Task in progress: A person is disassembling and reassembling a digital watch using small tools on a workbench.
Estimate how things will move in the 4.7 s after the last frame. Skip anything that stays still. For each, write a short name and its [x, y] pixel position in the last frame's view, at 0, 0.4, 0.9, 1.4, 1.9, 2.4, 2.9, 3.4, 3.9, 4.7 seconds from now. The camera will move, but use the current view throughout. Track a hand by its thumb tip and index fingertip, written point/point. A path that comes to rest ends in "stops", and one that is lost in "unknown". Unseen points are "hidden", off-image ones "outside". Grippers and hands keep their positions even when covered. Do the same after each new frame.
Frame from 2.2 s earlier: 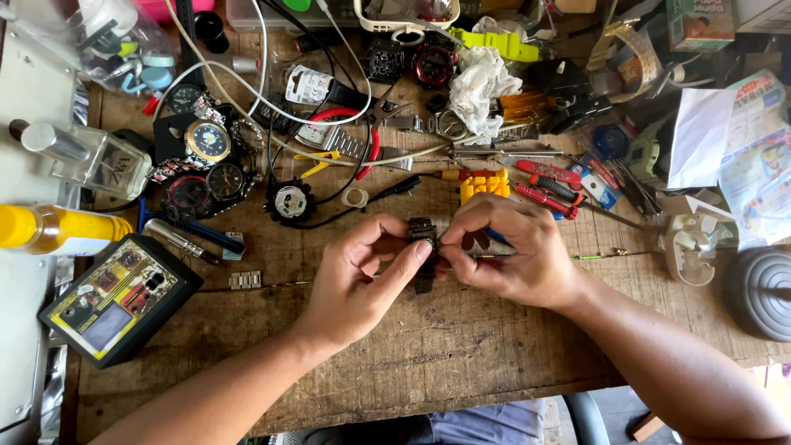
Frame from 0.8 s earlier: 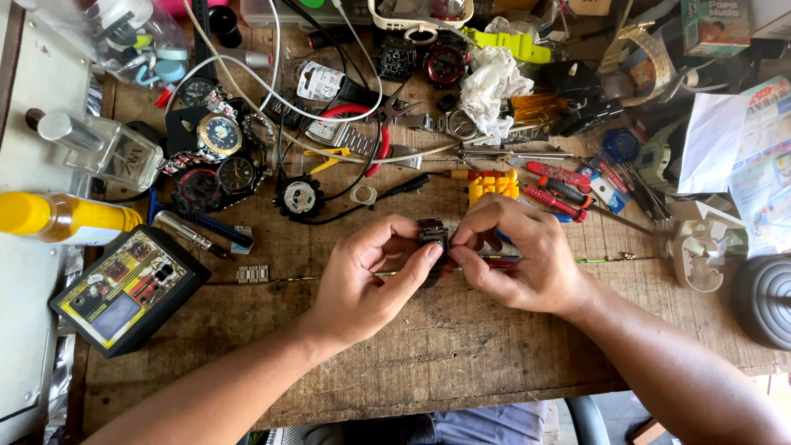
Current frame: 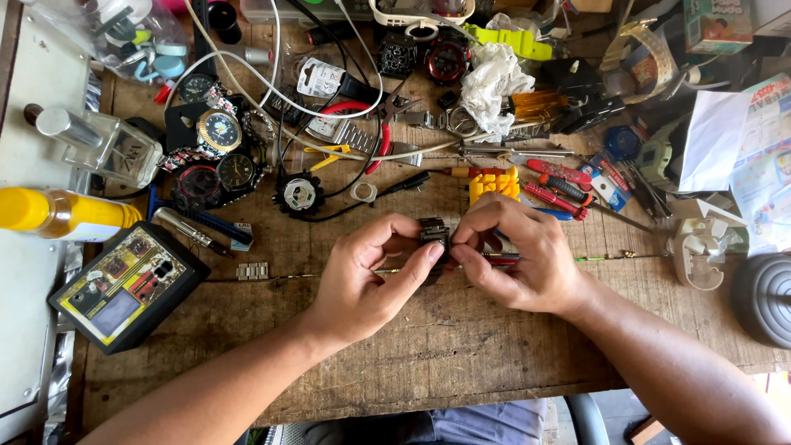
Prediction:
left hand: [437, 256]/[435, 251] [436, 256]/[434, 251] [431, 250]/[429, 250] [438, 252]/[442, 252] [451, 253]/[459, 251] [434, 241]/[444, 237] [446, 250]/[454, 233] [441, 256]/[444, 206] [426, 259]/[432, 189] [419, 252]/[427, 188]
right hand: [454, 248]/[456, 239] [463, 234]/[455, 235] [454, 246]/[454, 236] [449, 252]/[442, 249] [455, 258]/[453, 254] [456, 243]/[456, 226] [474, 256]/[464, 245] [485, 220]/[455, 219] [446, 236]/[443, 213] [453, 228]/[450, 206]

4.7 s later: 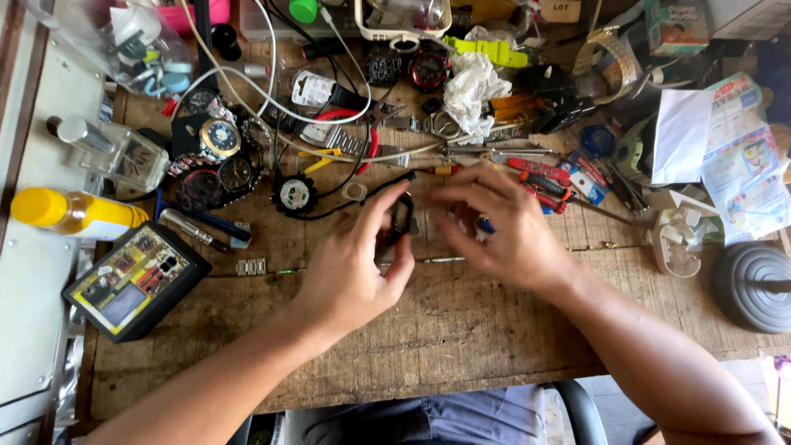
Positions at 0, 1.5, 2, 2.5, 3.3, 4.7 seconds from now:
dark metal-band wristwatch: [399, 220] hidden [363, 196] stops
small round watch movement: hidden [459, 232] [458, 231] [450, 231] [431, 208] [420, 205]
left hand: [406, 242]/[409, 181] [437, 234]/[451, 206] [430, 233]/[444, 208] [447, 249]/[459, 220] [424, 215]/[432, 195] [411, 215]/[421, 193]
right hand: [434, 217]/[431, 196] [458, 243]/[466, 224] [461, 239]/[468, 216] [460, 245]/[465, 233] [444, 214]/[444, 199] [468, 204]/[474, 192]

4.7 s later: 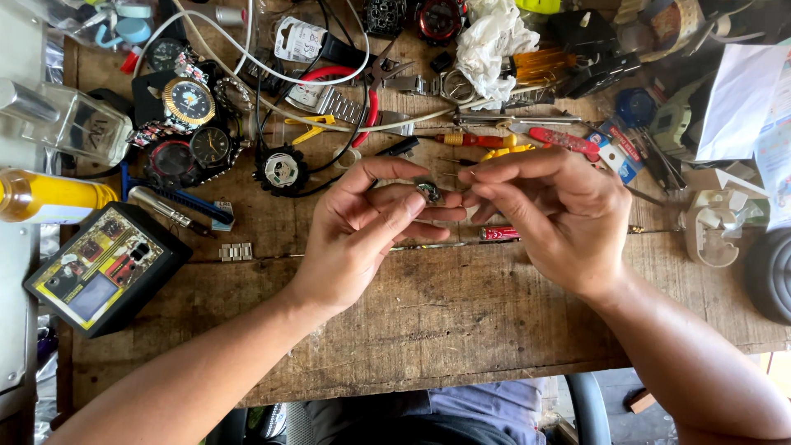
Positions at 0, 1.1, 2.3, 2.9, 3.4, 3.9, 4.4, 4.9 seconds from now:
left hand: [416, 204]/[427, 177] [422, 211]/[431, 186] [425, 216]/[429, 199] [426, 210]/[431, 186] [429, 214]/[435, 186] [429, 215]/[434, 187] stops
right hand: [484, 191]/[492, 176] [467, 207]/[466, 194] [460, 196]/[459, 191] [464, 197]/[469, 185] [462, 201]/[469, 188] [462, 200]/[467, 190] [465, 202]/[469, 189] [458, 200]/[463, 196]

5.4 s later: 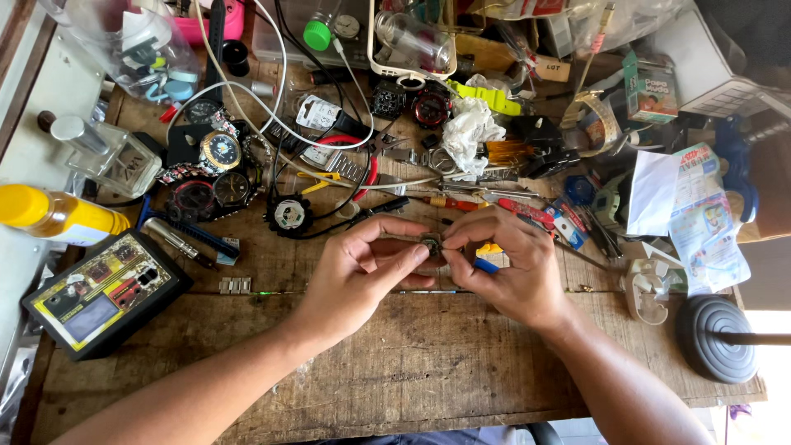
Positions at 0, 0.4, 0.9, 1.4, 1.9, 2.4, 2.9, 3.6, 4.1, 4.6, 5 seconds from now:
left hand: [424, 258]/[431, 239] [424, 250]/[431, 236] [424, 255]/[430, 242] [424, 256]/[428, 236] [424, 258]/[430, 244] [420, 256]/[426, 245] [423, 260]/[429, 247] [424, 262]/[430, 248] [431, 265]/[436, 250] stops

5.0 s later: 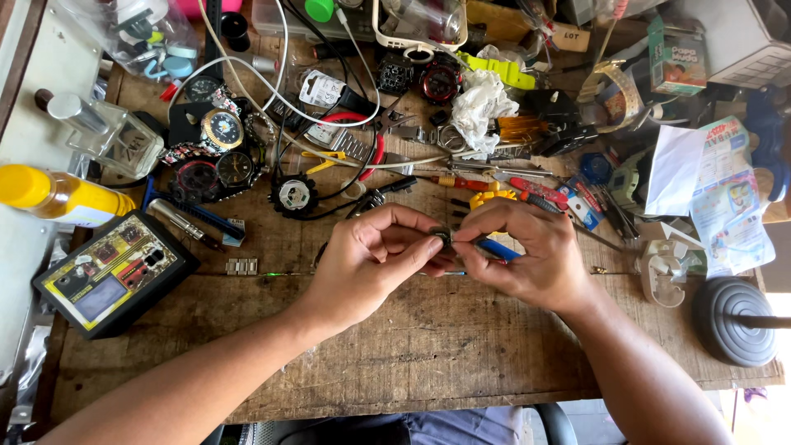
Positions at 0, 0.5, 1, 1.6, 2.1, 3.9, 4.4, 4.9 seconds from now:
small round watch movement: [441, 236] [436, 233] [437, 232] [440, 237] [440, 236] [505, 242] [509, 242] [500, 244]
right hand: [460, 244]/[460, 235] [457, 236]/[455, 232] [455, 238]/[459, 228] [460, 244]/[464, 231] [462, 245]/[465, 232] [524, 249]/[499, 245] [515, 248]/[515, 254] [515, 253]/[495, 246]

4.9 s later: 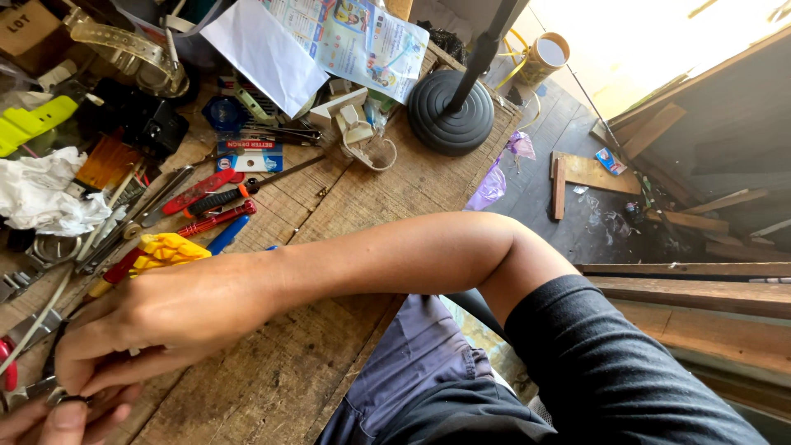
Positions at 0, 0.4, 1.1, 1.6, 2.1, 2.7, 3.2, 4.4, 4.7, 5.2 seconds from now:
dark metal-band wristwatch: outside outside outside outside outside outside outside [26, 418] outside [75, 392]
small round watch movement: [69, 399] [53, 401] [13, 432] [15, 434] [16, 433] [11, 443] outside outside outside hidden
right hand: [92, 390]/[88, 390] [76, 390]/[68, 386] [56, 409]/[33, 401] [58, 403]/[46, 400] [85, 391]/[71, 378] [59, 412]/[42, 404] [71, 400]/[69, 388] [78, 334]/[83, 319] [84, 352]/[88, 336] [69, 392]/[73, 371]

